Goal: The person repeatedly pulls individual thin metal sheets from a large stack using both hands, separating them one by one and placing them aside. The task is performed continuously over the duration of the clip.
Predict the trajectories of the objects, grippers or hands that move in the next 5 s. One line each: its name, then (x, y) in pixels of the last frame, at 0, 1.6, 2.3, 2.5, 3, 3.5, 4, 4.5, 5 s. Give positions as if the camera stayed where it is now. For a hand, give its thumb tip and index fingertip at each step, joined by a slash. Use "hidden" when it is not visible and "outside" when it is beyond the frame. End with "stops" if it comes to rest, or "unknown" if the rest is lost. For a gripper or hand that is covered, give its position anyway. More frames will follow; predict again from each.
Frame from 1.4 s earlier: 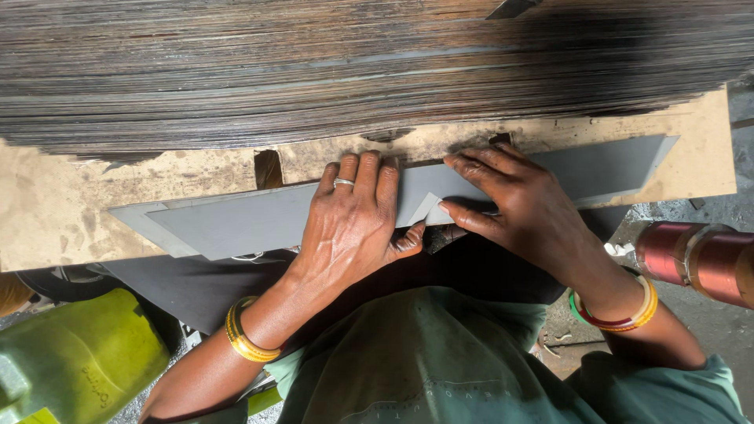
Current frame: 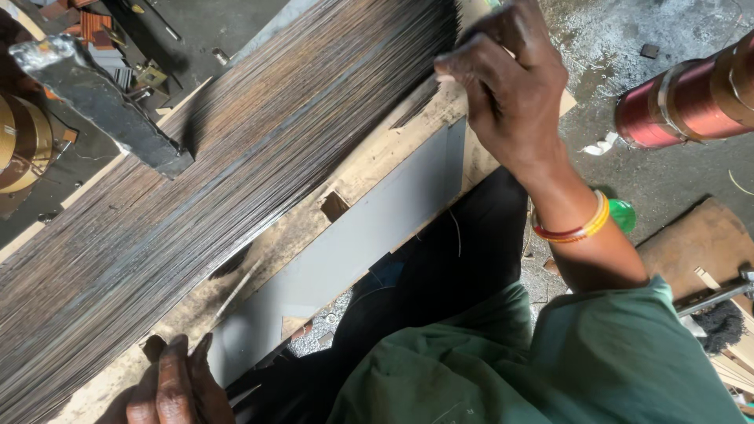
thin grey notched metal sheet: (262, 259) (245, 257) (209, 283) (216, 285) (224, 286) hidden hidden hidden hidden
thin grey notched metal sheet: (289, 297) (289, 297) (289, 297) (289, 297) (289, 297) (294, 279) (302, 285) (295, 291) (279, 295)
left hand: (190, 354)/(178, 343) (198, 304)/(181, 307) (55, 409)/(42, 412) (52, 423)/(44, 422) outside (300, 335)/(235, 291) (304, 341)/(243, 301) (301, 343)/(238, 302) (283, 353)/(217, 315)
right hand: (460, 61)/(452, 69) (519, 92)/(512, 83) (458, 128)/(452, 131) (457, 135)/(452, 141) (440, 146)/(436, 155) (332, 301)/(300, 257) (326, 312)/(294, 270) (309, 324)/(279, 284) (304, 323)/(271, 281)

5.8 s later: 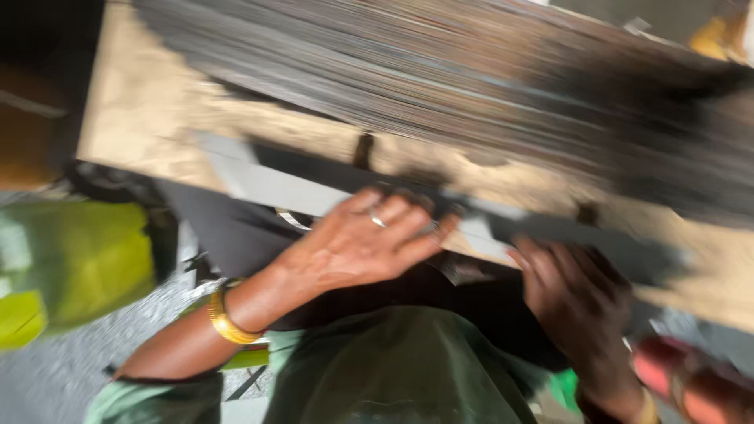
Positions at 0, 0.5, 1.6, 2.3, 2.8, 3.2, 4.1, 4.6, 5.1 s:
thin grey notched metal sheet: (462, 228) (454, 237) (475, 211) (460, 170) (456, 183) (461, 154) (499, 218) (496, 203) (457, 183)
left hand: (409, 237)/(446, 215) (170, 156)/(146, 147) (208, 143)/(193, 138) (148, 68)/(146, 53) (131, 78)/(123, 62) (151, 84)/(127, 73) (201, 103)/(181, 89) (222, 109)/(190, 97) (217, 104)/(192, 80)
right hand: (517, 258)/(527, 256) (525, 261)/(531, 247) (556, 251)/(564, 246) (558, 208)/(558, 207) (548, 212)/(549, 195) (561, 213)/(571, 199) (531, 260)/(552, 254) (524, 248)/(542, 242) (534, 229)/(543, 214)

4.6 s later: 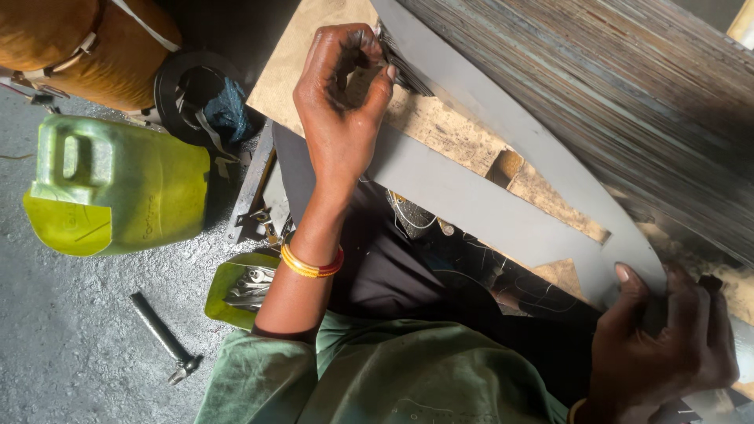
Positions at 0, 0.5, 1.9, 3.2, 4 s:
thin grey notched metal sheet: (622, 233) (620, 201) (605, 164) hidden hidden
thin grey notched metal sheet: (573, 246) (573, 246) (573, 246) (603, 233) (610, 275)
left hand: (390, 72)/(374, 53) (399, 66)/(401, 37) (379, 78)/(399, 66) (549, 248)/(584, 179) (476, 216)/(502, 207)
right hand: (635, 287)/(660, 286) (661, 270)/(676, 258) (725, 235)/(719, 247) (602, 273)/(657, 237) outside

